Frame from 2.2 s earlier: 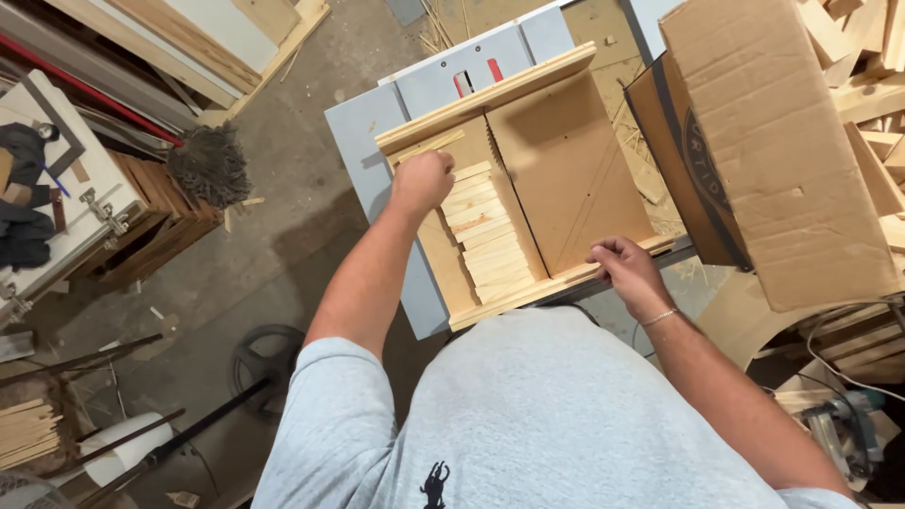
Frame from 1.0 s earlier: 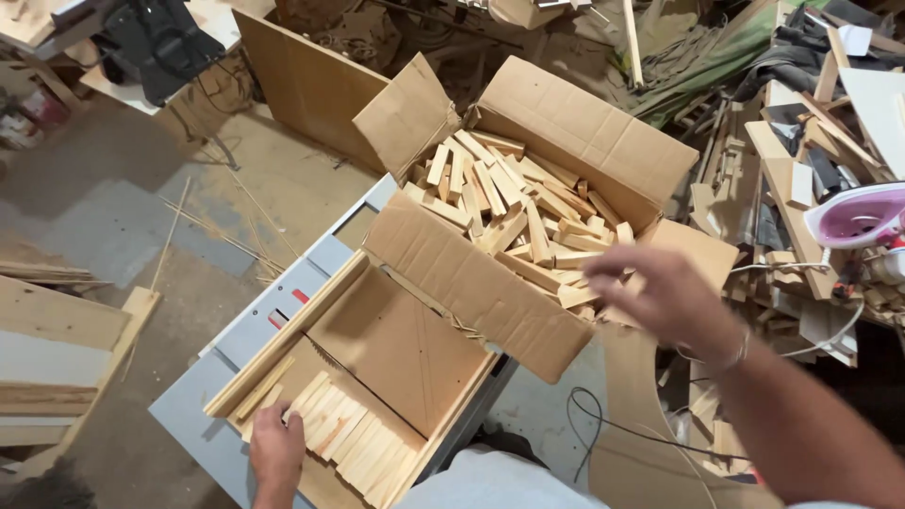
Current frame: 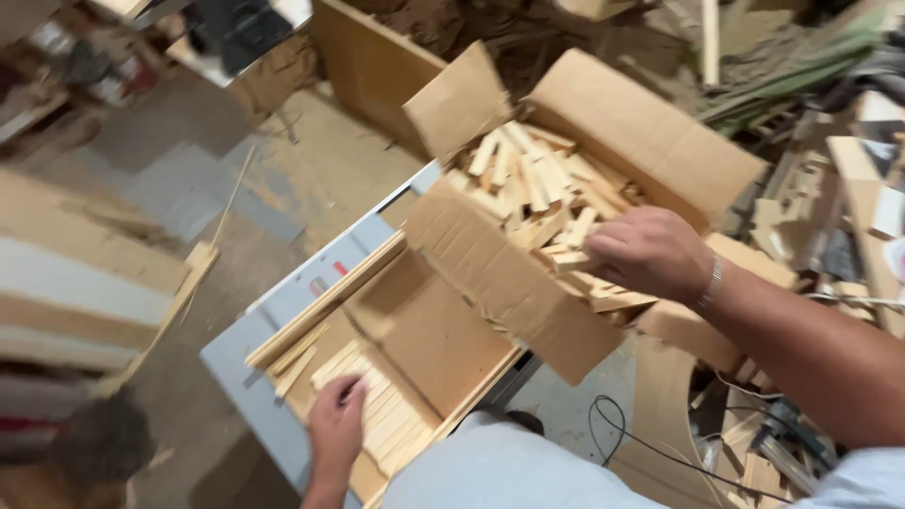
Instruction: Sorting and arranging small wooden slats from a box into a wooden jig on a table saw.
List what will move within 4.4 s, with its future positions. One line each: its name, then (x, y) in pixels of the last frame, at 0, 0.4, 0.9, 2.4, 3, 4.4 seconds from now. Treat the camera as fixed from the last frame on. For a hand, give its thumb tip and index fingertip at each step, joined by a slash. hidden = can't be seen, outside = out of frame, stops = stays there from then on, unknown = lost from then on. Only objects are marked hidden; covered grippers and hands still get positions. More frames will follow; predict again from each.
small pine slat: (573, 260) (447, 401) (330, 354) (329, 362) (324, 361) (482, 400)
left hand: (361, 385)/(362, 379) (445, 415)/(456, 408) (321, 366)/(318, 352) (303, 387)/(311, 372) (294, 379)/(321, 355) (465, 409)/(476, 390)
right hand: (583, 262)/(601, 258) (464, 419)/(439, 405) (473, 431)/(463, 402) (489, 429)/(484, 408) (471, 409)/(468, 377) (485, 417)/(478, 375)

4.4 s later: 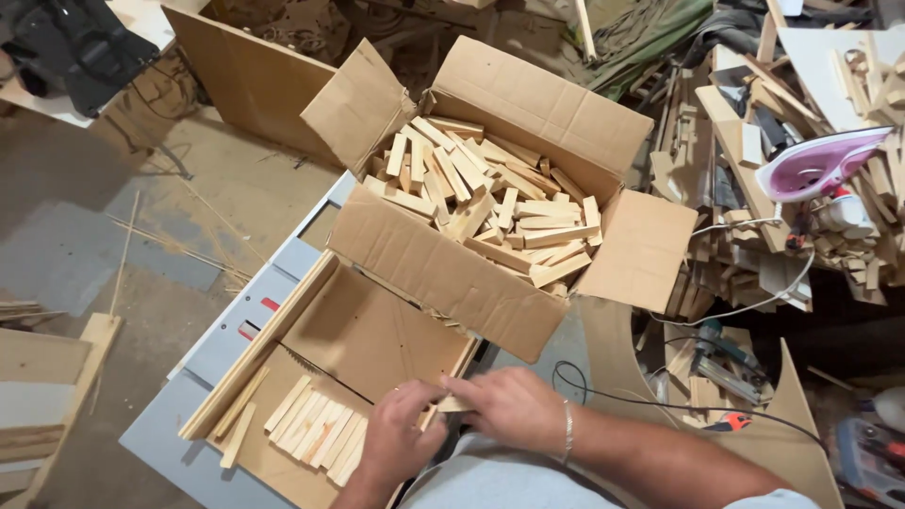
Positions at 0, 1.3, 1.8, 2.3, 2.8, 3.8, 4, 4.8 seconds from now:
small pine slat: (452, 404) (527, 130) (491, 104) (471, 143) (465, 124) (404, 169) (398, 164) (376, 400)
small pine slat: hidden hidden hidden hidden hidden hidden (409, 167) (396, 383)
left hand: (437, 419)/(445, 397) (375, 453)/(376, 444) (382, 437)/(382, 425) (383, 443)/(382, 434) (383, 448)/(382, 438) (396, 428)/(394, 420) (388, 439)/(390, 429) (393, 403)/(379, 386)
right hand: (460, 420)/(443, 381) (518, 157)/(524, 167) (487, 128)/(495, 135) (483, 151)/(494, 155) (469, 134)/(477, 136) (424, 165)/(391, 158) (421, 175)/(388, 154) (386, 396)/(380, 398)

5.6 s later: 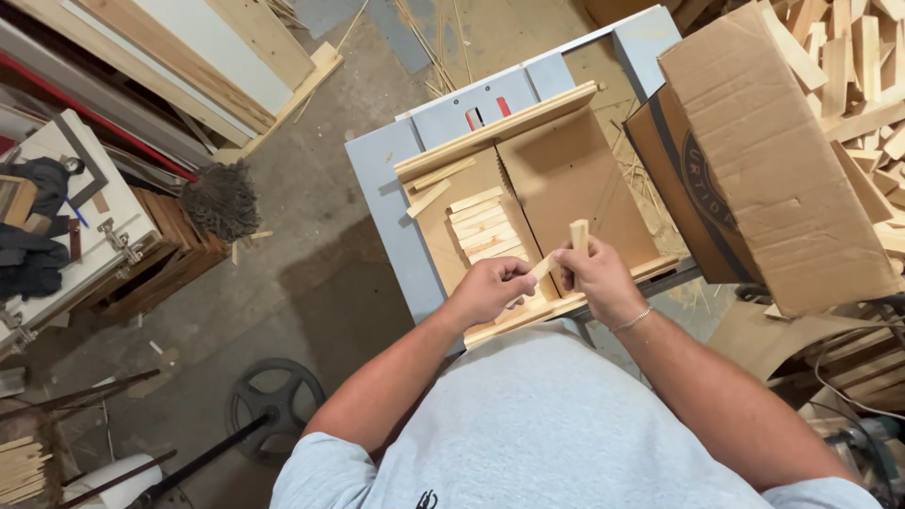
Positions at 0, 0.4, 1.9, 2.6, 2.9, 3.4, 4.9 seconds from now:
long thin pine slat: (443, 174) (443, 174) (443, 174) (443, 174) (443, 174) (443, 174) (407, 254)
short flat pine slat: (428, 198) (428, 198) (428, 198) (428, 198) (428, 198) (428, 198) (423, 277)
small pine slat: (534, 276) (482, 190) (476, 185) stops
small pine slat: (577, 249) (619, 282) (552, 264) (526, 301) (496, 265) stops
thick pine slat: (583, 243) (624, 273) (587, 268) (579, 292) (579, 287) (587, 287) (611, 296)
left hand: (533, 280)/(535, 275) (478, 190)/(476, 187) (532, 264)/(527, 247) (515, 314)/(516, 296) (480, 282)/(477, 266) (481, 279)/(480, 265) (420, 279)/(408, 289)
right hand: (555, 251)/(562, 252) (600, 274)/(605, 279) (579, 257)/(569, 259) (560, 285)/(562, 291) (565, 276)/(558, 279) (578, 277)/(576, 275) (617, 283)/(600, 280)

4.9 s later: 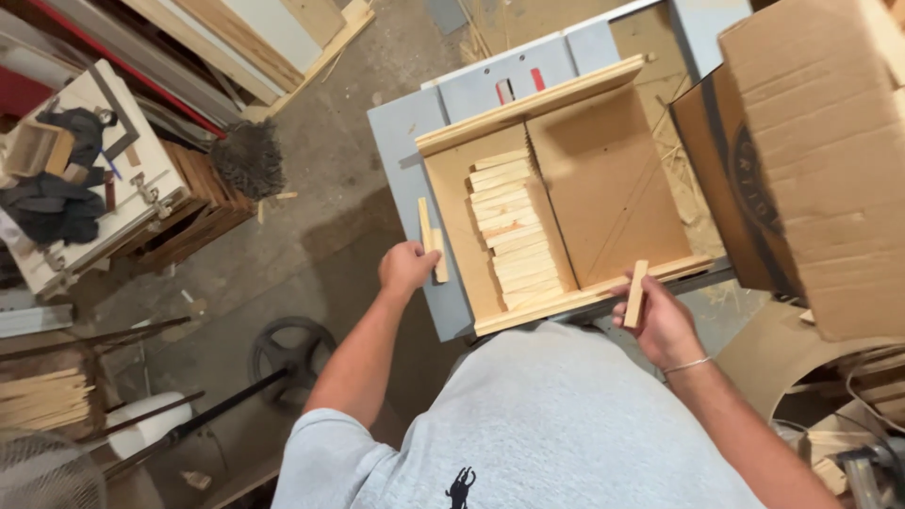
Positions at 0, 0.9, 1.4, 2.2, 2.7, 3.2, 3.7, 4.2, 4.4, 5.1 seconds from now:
thick pine slat: (635, 293) (582, 271) (616, 286) (507, 141) (499, 148) stops
left hand: (437, 256)/(425, 265) (556, 263)/(570, 265) (603, 289)/(607, 302) (490, 159)/(491, 147) (480, 160)/(480, 155) (526, 200)/(505, 157) (517, 198)/(483, 159) (537, 222)/(507, 176) stops
right hand: (643, 278)/(626, 273) (612, 260)/(610, 247) (620, 265)/(599, 267) (638, 266)/(621, 263) (647, 290)/(630, 285) (651, 305)/(637, 295) (831, 367)/(795, 338) outside outside outside

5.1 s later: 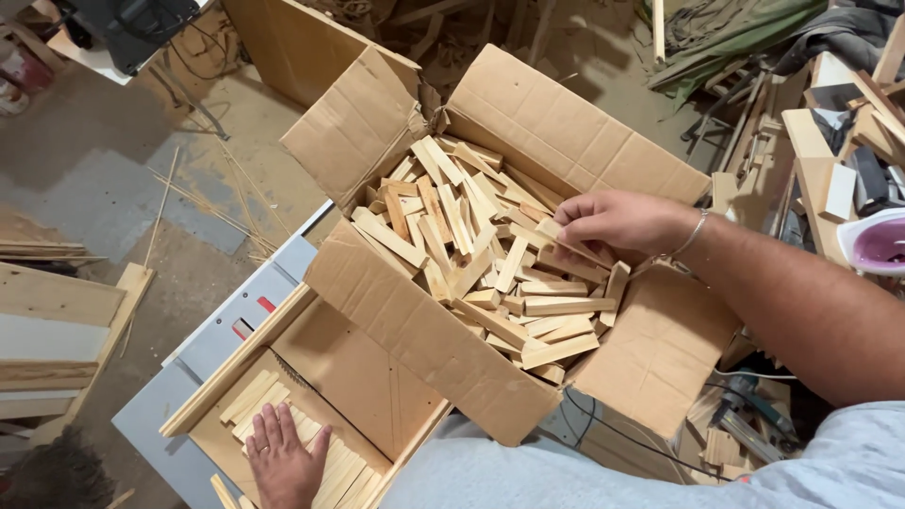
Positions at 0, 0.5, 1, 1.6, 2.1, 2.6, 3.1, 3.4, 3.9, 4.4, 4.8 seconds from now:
bunch of short pine blocks: hidden (557, 257) (561, 251) (561, 237) (529, 316) (477, 261) (585, 146) (568, 156) (532, 200) (551, 169) (520, 157)
narrow pine slat: (577, 245) (616, 295) stops
thin pine slat: hidden hidden hidden hidden hidden hidden (546, 196) (528, 194) hidden hidden hidden
pale pine slat: hidden hidden hidden hidden hidden hidden (511, 251) (511, 251) (519, 235) (529, 189) (521, 199)
right hand: (558, 240)/(563, 251) (571, 267)/(561, 255) (564, 275)/(567, 272) (574, 265)/(558, 244) (558, 316)/(505, 320) (479, 292)/(460, 251) (576, 191)/(563, 192) (552, 181)/(564, 193) (528, 238)/(513, 230) (557, 193)/(558, 183) (515, 179)/(520, 177)

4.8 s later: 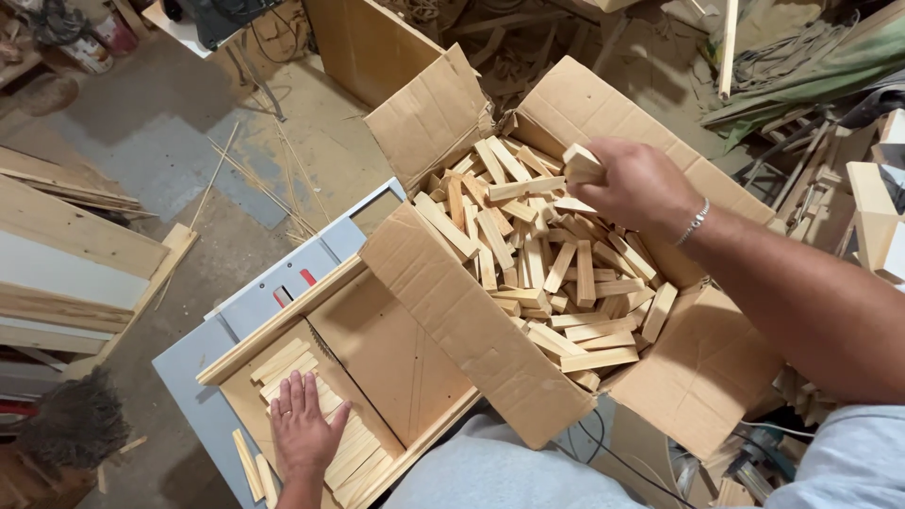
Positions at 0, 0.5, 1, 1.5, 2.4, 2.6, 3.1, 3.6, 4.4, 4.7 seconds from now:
bunch of short pine blocks: (583, 165) (573, 154) (646, 134) (673, 150) (704, 456) (681, 473) (675, 456) (674, 429) (649, 461) (456, 444)
thin pine slat: hidden (533, 177) (583, 169) (600, 201) stops
brownish wooden slat: hidden hidden hidden hidden hidden hidden hidden (650, 274) (508, 365) (426, 421)
left hand: (347, 401)/(307, 373) (348, 401)/(309, 372) (348, 402)/(307, 374) (348, 405)/(308, 373) (396, 392)/(392, 374) (527, 407)/(526, 371) (640, 276)/(637, 259) (642, 263)/(637, 264) (480, 374)/(480, 377) (449, 444)/(448, 449)
right hand: (574, 186)/(580, 185) (555, 183)/(558, 184) (617, 163)/(619, 169) (639, 183)/(662, 171) (685, 478)/(672, 457) (659, 483)/(661, 446) (661, 466)/(662, 469) (661, 440)/(657, 439) (598, 470)/(593, 450) (434, 458)/(434, 442)

